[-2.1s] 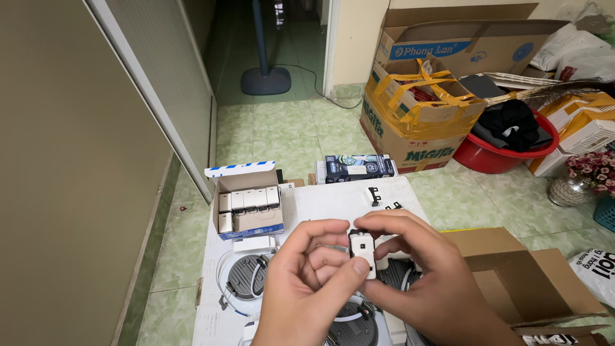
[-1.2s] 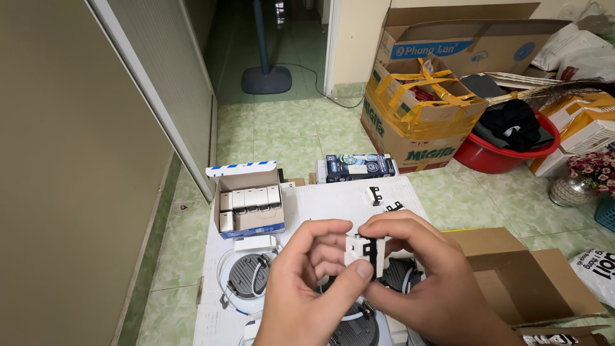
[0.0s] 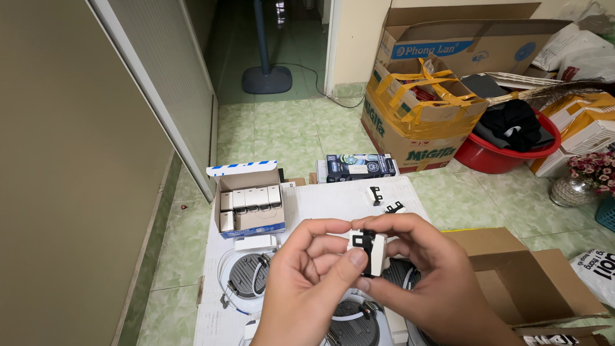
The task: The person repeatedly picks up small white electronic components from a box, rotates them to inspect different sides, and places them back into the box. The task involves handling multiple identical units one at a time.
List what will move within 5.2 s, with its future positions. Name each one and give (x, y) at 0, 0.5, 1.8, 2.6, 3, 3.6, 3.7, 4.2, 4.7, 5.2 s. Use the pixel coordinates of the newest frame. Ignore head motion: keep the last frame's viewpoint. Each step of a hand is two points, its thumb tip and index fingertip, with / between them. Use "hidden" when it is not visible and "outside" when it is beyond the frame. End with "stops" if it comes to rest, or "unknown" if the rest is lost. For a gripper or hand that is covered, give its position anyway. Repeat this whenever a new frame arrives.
small white and black switch module: (368, 253) (374, 257) (365, 259) (357, 266) (354, 264) (253, 223) (242, 217) (246, 216) (238, 220) (238, 220)
left hand: (360, 256)/(351, 230) (361, 258)/(355, 232) (361, 273)/(355, 229) (354, 258)/(349, 226) (360, 275)/(340, 229) (183, 203)/(193, 199) (185, 202)/(190, 198) (191, 197)/(195, 193) (201, 199)/(204, 196) (214, 199)/(214, 210)
right hand: (358, 279)/(366, 230) (362, 278)/(365, 231) (354, 280)/(354, 235) (348, 286)/(348, 243) (358, 283)/(352, 240) (266, 238)/(261, 208) (255, 230)/(251, 201) (257, 228)/(254, 203) (255, 204)/(255, 197) (360, 211)/(351, 208)

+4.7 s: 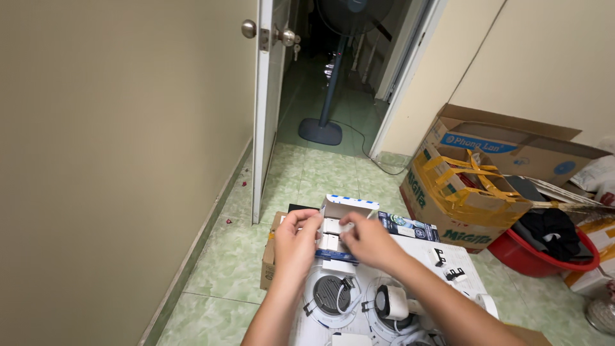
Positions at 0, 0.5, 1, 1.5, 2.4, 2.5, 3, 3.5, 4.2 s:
small white and black switch module: hidden hidden (438, 287) (432, 272) (488, 331) outside outside outside outside
left hand: (320, 217)/(320, 216) (335, 220)/(332, 228) (364, 245)/(360, 256) (404, 284)/(399, 267) (507, 342)/(509, 305) outside/(530, 323) outside outside outside
right hand: (343, 234)/(341, 229) (429, 267)/(418, 263) (438, 295)/(433, 286) (438, 270)/(427, 255) (487, 345)/(466, 309) outside/(477, 329) outside outside outside

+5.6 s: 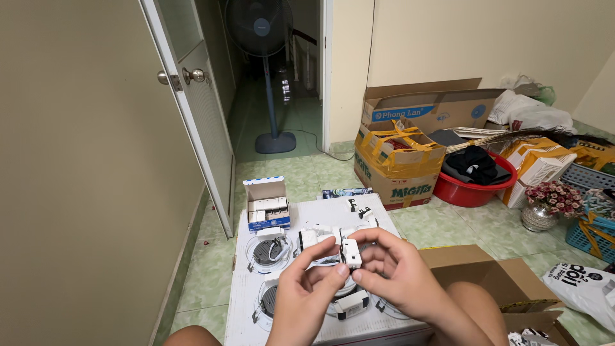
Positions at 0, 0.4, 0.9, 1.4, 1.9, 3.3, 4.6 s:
right hand: (353, 273)/(350, 240) (356, 276)/(350, 240) (355, 267)/(348, 252) (354, 276)/(349, 245) (362, 272)/(352, 242) (350, 286)/(347, 241) (347, 286)/(348, 245)

